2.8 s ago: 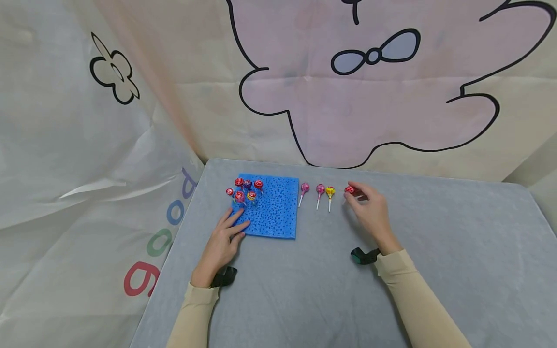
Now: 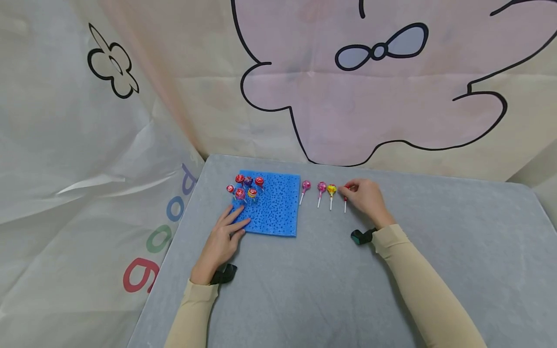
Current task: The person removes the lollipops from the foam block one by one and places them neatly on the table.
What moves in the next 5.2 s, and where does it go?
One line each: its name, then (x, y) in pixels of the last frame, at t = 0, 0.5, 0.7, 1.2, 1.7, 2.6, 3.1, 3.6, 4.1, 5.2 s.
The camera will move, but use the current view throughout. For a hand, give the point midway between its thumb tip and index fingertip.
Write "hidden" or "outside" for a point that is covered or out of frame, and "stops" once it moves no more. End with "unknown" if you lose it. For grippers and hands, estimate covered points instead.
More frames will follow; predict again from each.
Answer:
right hand: (347, 190) (351, 186) (353, 178) (352, 172) (349, 175) (336, 180) (322, 182) (304, 183) (287, 183) (261, 180)

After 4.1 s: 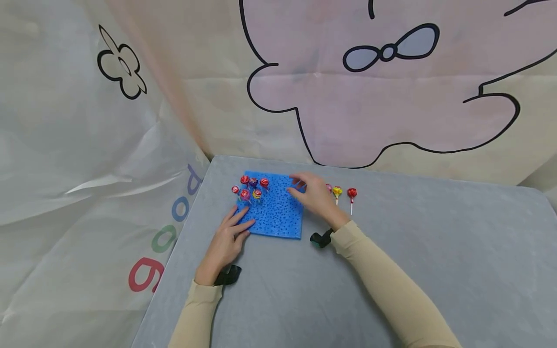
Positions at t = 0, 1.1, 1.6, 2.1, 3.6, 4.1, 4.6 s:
red lollipop: (265, 183) (265, 183) (264, 182) (264, 180) (275, 178) (293, 177) (315, 179)
right hand: (292, 184) (267, 182) (263, 182) (264, 181) (275, 178) (292, 178) (317, 179)

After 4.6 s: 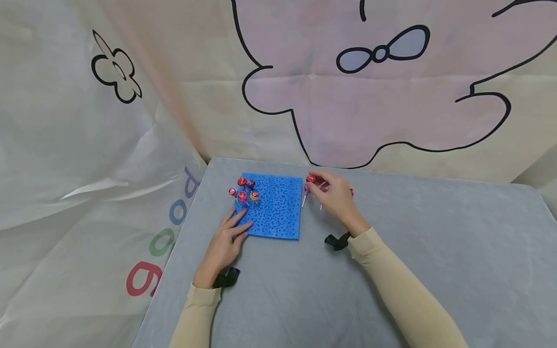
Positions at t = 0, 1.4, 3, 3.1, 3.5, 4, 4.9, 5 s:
red lollipop: (311, 180) (374, 183) (362, 195) stops
right hand: (313, 180) (377, 183) (365, 192) (365, 192) (367, 190) (372, 175) (365, 179) (363, 180)

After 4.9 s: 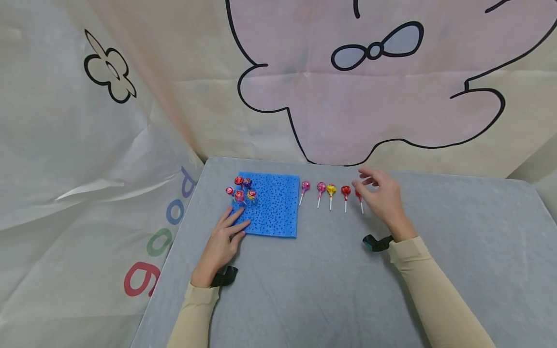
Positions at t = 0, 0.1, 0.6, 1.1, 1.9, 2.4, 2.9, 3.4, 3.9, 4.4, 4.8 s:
right hand: (361, 176) (359, 178) (346, 182) (327, 184) (299, 189) (280, 194) (260, 196) (253, 195) (251, 195) (248, 191) (248, 189)

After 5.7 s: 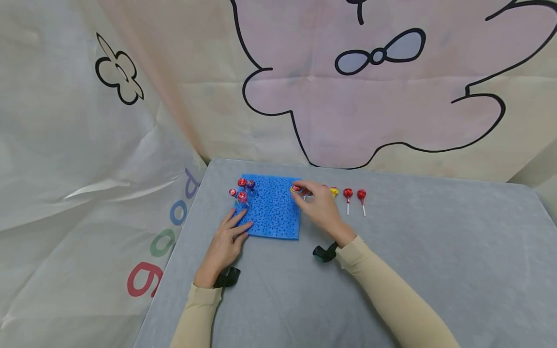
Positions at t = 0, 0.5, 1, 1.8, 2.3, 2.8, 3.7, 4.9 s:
orange lollipop with green stick: (296, 189) (311, 190) (314, 189) (313, 193) (312, 197) (308, 208) (305, 214) (304, 215)
right hand: (295, 190) (311, 191) (315, 190) (314, 194) (312, 199) (308, 210) (306, 215) (313, 187)

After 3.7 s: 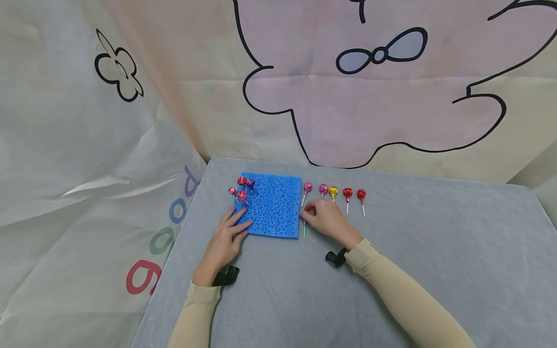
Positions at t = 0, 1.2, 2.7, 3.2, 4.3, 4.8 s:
right hand: (306, 215) (313, 186) (299, 188) (272, 194) (243, 196) (239, 197)

